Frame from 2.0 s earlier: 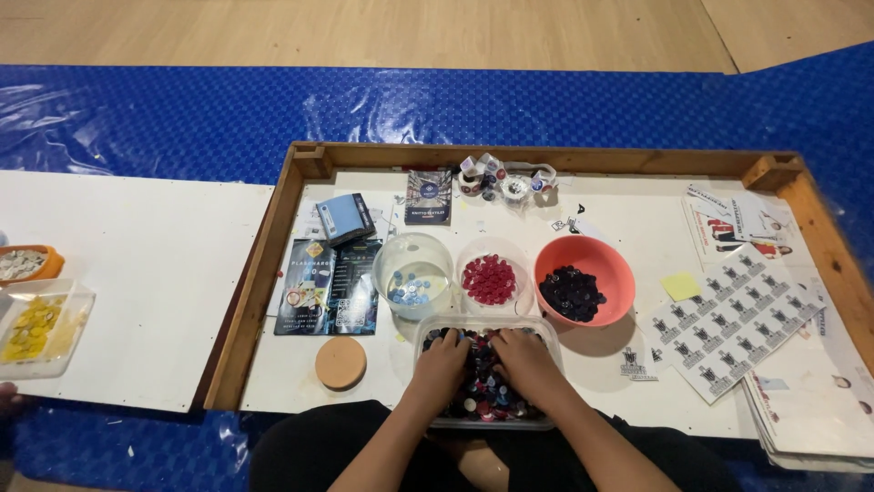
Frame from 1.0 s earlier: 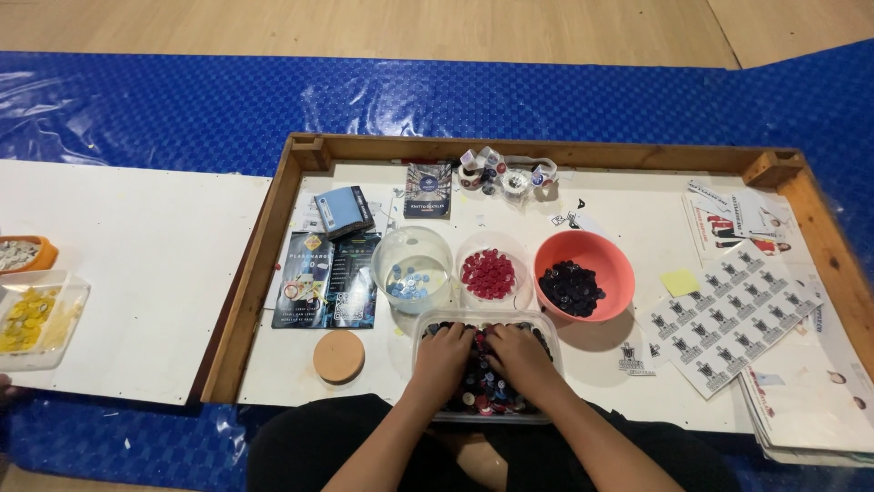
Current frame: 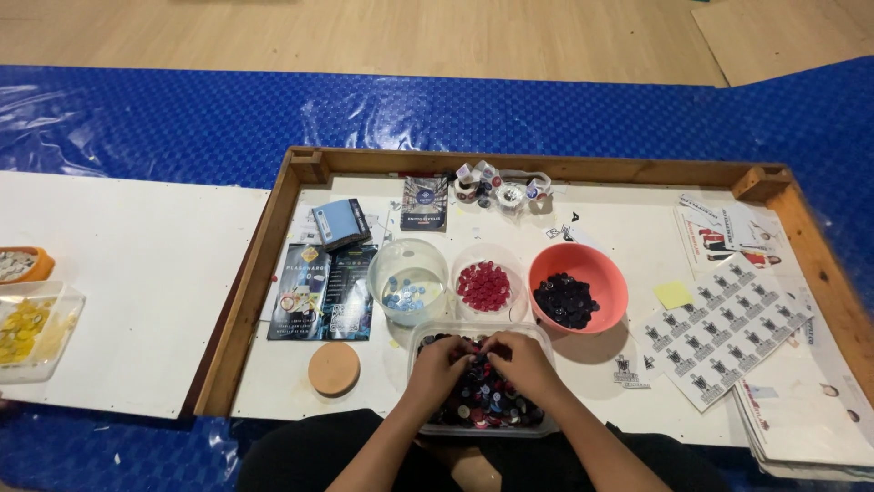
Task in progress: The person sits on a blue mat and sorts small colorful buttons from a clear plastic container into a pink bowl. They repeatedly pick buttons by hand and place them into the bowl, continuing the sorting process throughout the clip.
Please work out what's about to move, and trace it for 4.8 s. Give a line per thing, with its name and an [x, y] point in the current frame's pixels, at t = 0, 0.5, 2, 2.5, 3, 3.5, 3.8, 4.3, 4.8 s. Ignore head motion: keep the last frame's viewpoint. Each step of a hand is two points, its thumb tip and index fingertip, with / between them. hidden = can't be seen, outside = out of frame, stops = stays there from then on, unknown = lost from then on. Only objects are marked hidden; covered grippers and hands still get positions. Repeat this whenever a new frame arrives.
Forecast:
small dark button: [482, 354] [558, 302] hidden hidden hidden hidden hidden hidden hidden
left hand: [472, 358]/[473, 355] [476, 360]/[481, 355] [447, 360]/[456, 344] [450, 363]/[454, 359] [462, 365]/[460, 362] [467, 363]/[465, 359] [472, 366]/[469, 359] [465, 367]/[466, 347] [463, 363]/[465, 348]
right hand: [491, 356]/[482, 352] [556, 311]/[555, 298] [524, 360]/[508, 348] [498, 371]/[496, 369] [488, 369]/[487, 377] [497, 359]/[489, 363] [502, 353]/[487, 357] [497, 358]/[495, 352] [492, 362]/[488, 352]

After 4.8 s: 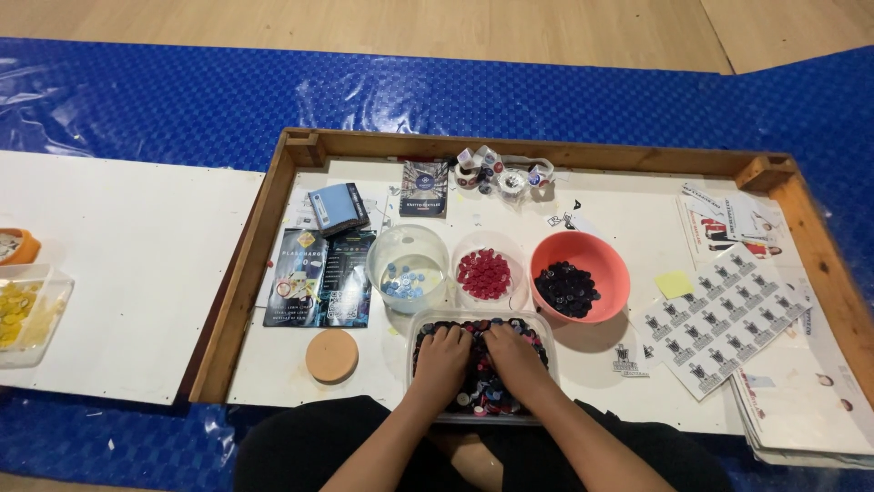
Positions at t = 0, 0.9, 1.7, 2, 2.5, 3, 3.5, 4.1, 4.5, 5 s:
small dark button: hidden [491, 340] [495, 352] [490, 347] [490, 344] [487, 342] [525, 316] hidden hidden hidden
left hand: [462, 352]/[465, 337] [481, 357]/[477, 350] [476, 352]/[473, 352] [477, 353]/[474, 354] [479, 353]/[475, 357] [478, 355]/[476, 354] [480, 356]/[473, 355] [488, 380]/[496, 359] [459, 360]/[469, 347] [475, 368]/[481, 356]
right hand: [491, 351]/[487, 341] [494, 346]/[489, 339] [495, 357]/[495, 355] [495, 347]/[488, 349] [492, 344]/[489, 348] [492, 342]/[486, 342] [529, 323]/[524, 314] [539, 331]/[535, 322] [502, 372]/[497, 354] [493, 367]/[493, 358]

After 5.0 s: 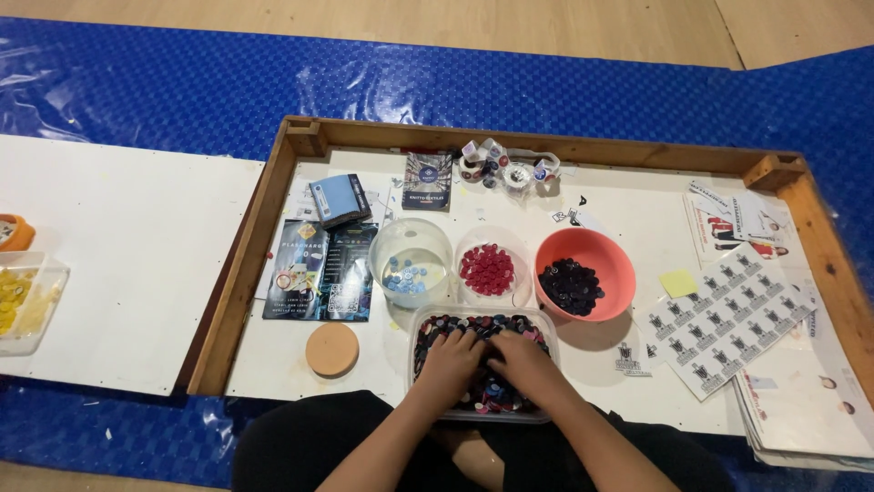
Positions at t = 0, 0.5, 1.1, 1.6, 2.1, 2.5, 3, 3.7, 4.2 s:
small dark button: hidden hidden hidden hidden hidden [501, 348] [501, 340] [541, 302] hidden
left hand: [472, 361]/[479, 349] [465, 356]/[472, 352] [474, 359]/[480, 346] [479, 366]/[486, 354] [469, 359]/[474, 350] [465, 362]/[470, 346] [490, 362]/[482, 335] [479, 357]/[475, 340] [484, 382]/[486, 361]
right hand: [491, 361]/[491, 352] [503, 356]/[501, 351] [490, 377]/[490, 360] [510, 355]/[508, 348] [499, 371]/[499, 367] [502, 352]/[499, 344] [504, 345]/[501, 337] [542, 310]/[540, 302] [556, 315]/[548, 304]

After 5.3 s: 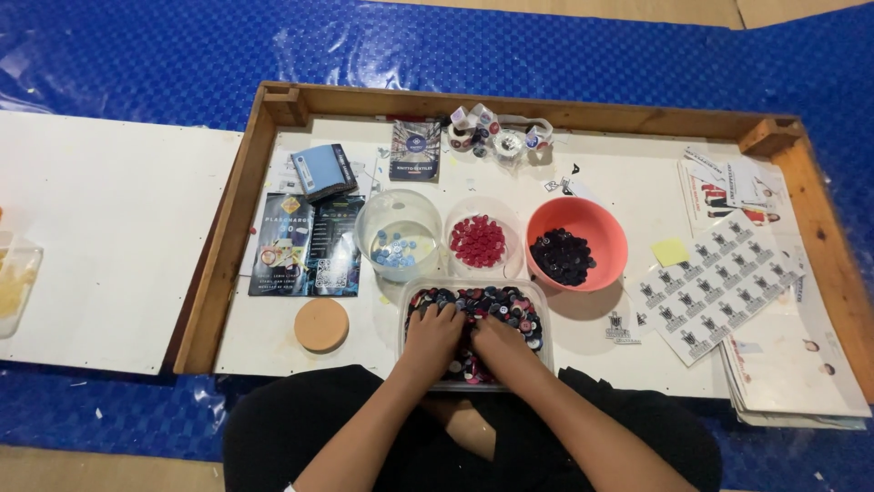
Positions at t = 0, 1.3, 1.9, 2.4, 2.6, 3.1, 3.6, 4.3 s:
left hand: [452, 334]/[456, 324] [463, 361]/[468, 347] [455, 341]/[462, 335] [460, 345]/[462, 333] [469, 337]/[463, 326] [488, 332]/[482, 323] [486, 322]/[487, 313] [493, 318]/[490, 311]
right hand: [481, 339]/[479, 346] [483, 369]/[483, 356] [475, 370]/[471, 366] [503, 313]/[492, 303] [516, 302]/[505, 297] [496, 325]/[488, 316] [498, 313]/[496, 309] [493, 306]/[491, 304]

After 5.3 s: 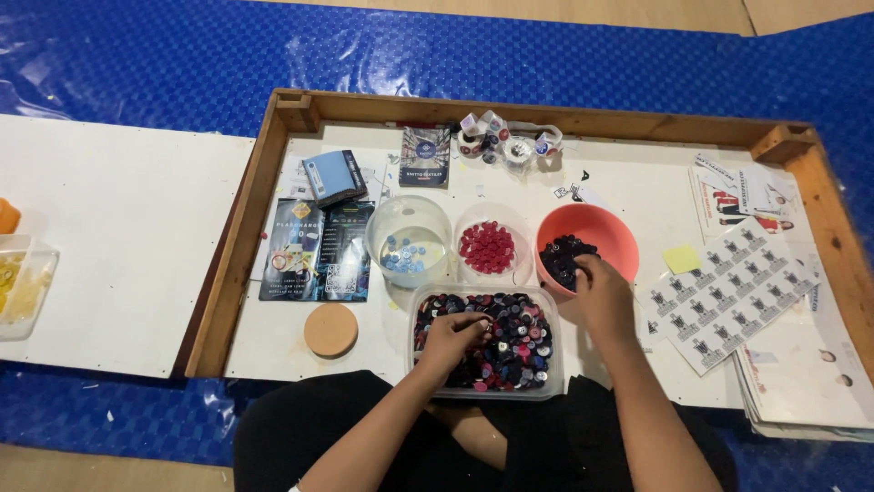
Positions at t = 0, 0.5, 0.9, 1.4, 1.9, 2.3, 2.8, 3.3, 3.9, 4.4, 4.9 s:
small dark button: hidden [487, 319] [584, 261] hidden hidden hidden hidden hidden hidden hidden hidden
small dark button: hidden hidden hidden [483, 321] [572, 259] hidden hidden hidden hidden hidden hidden
small dark button: hidden hidden hidden hidden hidden hidden hidden [477, 315] [587, 263] hidden hidden
left hand: [487, 323]/[488, 317] [488, 323]/[488, 322] [489, 325]/[489, 327] [484, 316]/[485, 320] [479, 318]/[486, 318] [485, 323]/[488, 322] [486, 322]/[484, 321] [478, 310]/[480, 304] [476, 344]/[470, 330] [459, 333]/[463, 325] [485, 326]/[485, 323]
right hand: [579, 270]/[578, 264] [490, 319]/[489, 311] [584, 269]/[584, 263] [485, 332]/[481, 319] [570, 270]/[573, 251] [490, 320]/[492, 312] [512, 312]/[512, 302] [477, 332]/[477, 317] [587, 270]/[588, 264] [509, 303]/[505, 295] [490, 328]/[485, 319]

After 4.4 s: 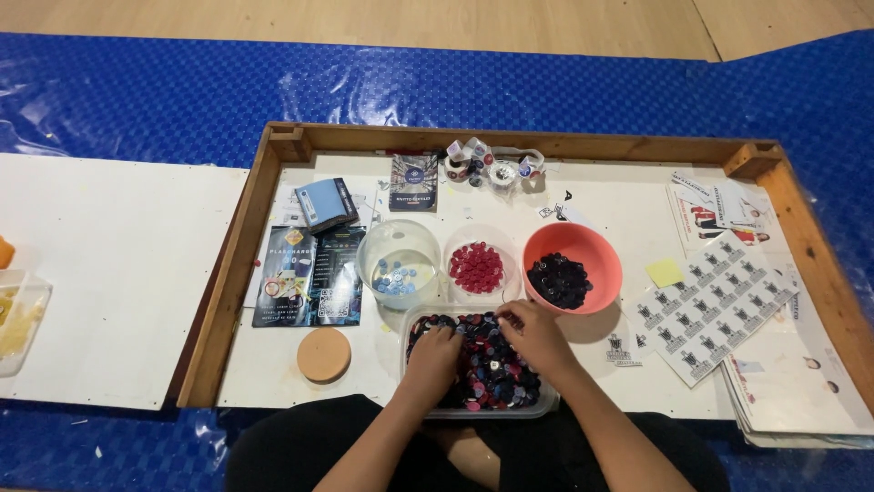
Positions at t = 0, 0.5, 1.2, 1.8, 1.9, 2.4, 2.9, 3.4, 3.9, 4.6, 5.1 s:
small dark button: hidden hidden hidden [491, 335] [530, 304] hidden hidden hidden hidden hidden hidden
small dark button: hidden hidden hidden hidden hidden hidden [491, 347] [486, 353] [563, 279] hidden hidden
left hand: [453, 353]/[456, 345] [477, 344]/[477, 341] [457, 353]/[455, 352] [479, 356]/[467, 353] [483, 363]/[471, 353] [478, 370]/[479, 352] [476, 366]/[464, 356] [483, 362]/[476, 359] [482, 363]/[475, 363] [487, 361]/[479, 331] [469, 376]/[468, 349]
right hand: [500, 321]/[495, 313] [482, 346]/[477, 338] [489, 332]/[488, 324] [489, 337]/[488, 335] [526, 311]/[524, 311] [499, 348]/[495, 336] [493, 352]/[488, 345] [491, 357]/[489, 362] [570, 290]/[562, 272] [531, 306]/[526, 300] [495, 346]/[492, 338]

